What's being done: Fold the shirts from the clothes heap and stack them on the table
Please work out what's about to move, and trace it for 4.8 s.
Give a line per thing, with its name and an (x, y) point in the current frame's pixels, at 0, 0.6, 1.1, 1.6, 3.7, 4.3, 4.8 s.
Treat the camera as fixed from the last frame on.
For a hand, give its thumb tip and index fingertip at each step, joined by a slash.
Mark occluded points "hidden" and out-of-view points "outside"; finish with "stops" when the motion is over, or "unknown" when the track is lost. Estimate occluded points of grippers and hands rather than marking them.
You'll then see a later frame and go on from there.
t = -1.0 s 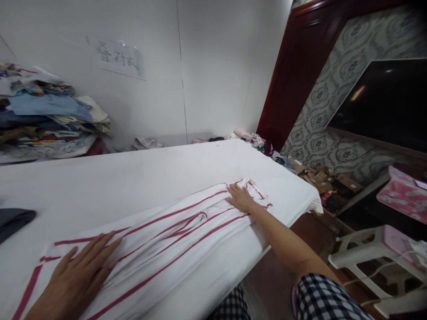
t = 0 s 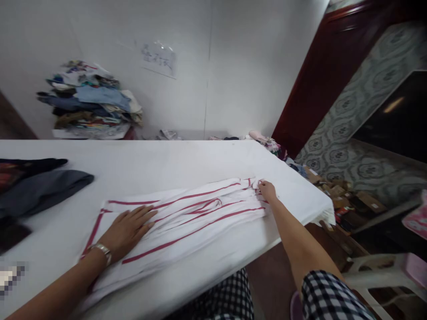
white shirt with red stripes: (188, 216) (200, 219) (209, 217) (214, 215) (183, 221) (175, 222) (189, 219)
left hand: (147, 224)/(156, 213) (144, 229)/(152, 221) (94, 244)/(77, 253) (112, 227)/(104, 225) (108, 226)/(97, 220) (105, 225)/(94, 223) (162, 194)/(163, 183)
right hand: (260, 184)/(258, 186) (200, 214)/(200, 202) (201, 213)/(200, 201) (200, 213)/(199, 202) (98, 248)/(100, 217) (113, 267)/(119, 241) (192, 206)/(182, 205)

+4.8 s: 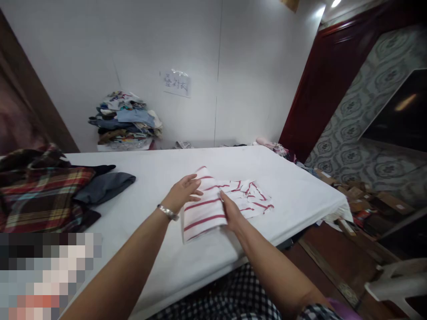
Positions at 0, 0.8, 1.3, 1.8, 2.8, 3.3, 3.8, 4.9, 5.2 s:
left hand: (198, 180)/(195, 175) (207, 212)/(205, 200) (199, 206)/(195, 197) (198, 189)/(193, 185) (190, 192)/(178, 185) (217, 187)/(215, 178) (227, 189)/(227, 178) (191, 220)/(184, 228) (193, 198)/(189, 207)
right hand: (219, 191)/(209, 194) (230, 204)/(226, 193) (210, 206)/(212, 195) (226, 197)/(226, 191) (240, 199)/(238, 195) (249, 211)/(251, 210) (237, 214)/(242, 201) (243, 224)/(238, 203) (234, 199)/(237, 190)

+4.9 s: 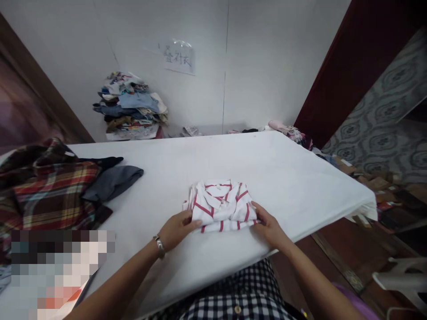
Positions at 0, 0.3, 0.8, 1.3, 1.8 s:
left hand: (200, 222)/(194, 228) (202, 197)/(198, 206) (194, 202)/(190, 195) (214, 207)/(209, 194) (203, 232)/(212, 224)
right hand: (255, 226)/(250, 203) (247, 199)/(249, 188) (249, 210)/(248, 196) (227, 212)/(229, 197) (239, 240)/(233, 237)

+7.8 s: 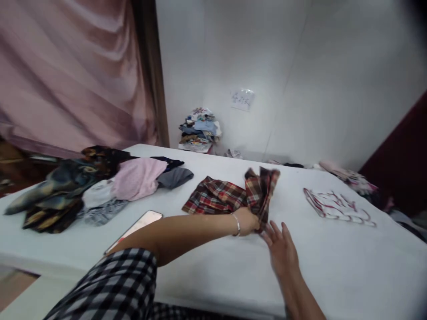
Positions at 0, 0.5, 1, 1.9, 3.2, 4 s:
red and brown plaid shirt: (230, 196) (232, 199) (231, 199) (242, 213) (254, 176) (247, 207)
left hand: (253, 225)/(253, 228) (255, 207)/(251, 208) (256, 205)/(254, 199) (219, 168)/(218, 170) (263, 117)/(264, 110) (248, 206)/(249, 203)
right hand: (282, 227)/(279, 220) (272, 226)/(277, 218) (274, 205)/(284, 204) (300, 258)/(293, 240) (337, 200)/(334, 196) (283, 228)/(278, 218)

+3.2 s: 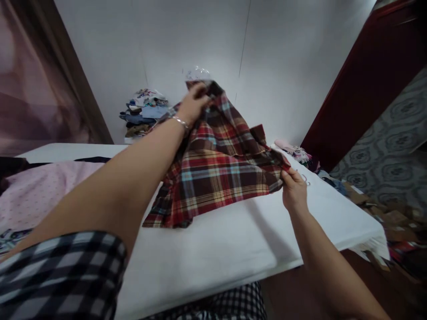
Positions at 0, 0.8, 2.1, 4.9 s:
red and brown plaid shirt: (213, 164) (212, 196) (215, 214) (209, 211)
left hand: (214, 100)/(215, 93) (214, 195)/(215, 192) (202, 236)/(205, 234) unknown
right hand: (282, 174)/(281, 171) (246, 207)/(241, 199) (283, 229)/(281, 226) (272, 216)/(273, 216)

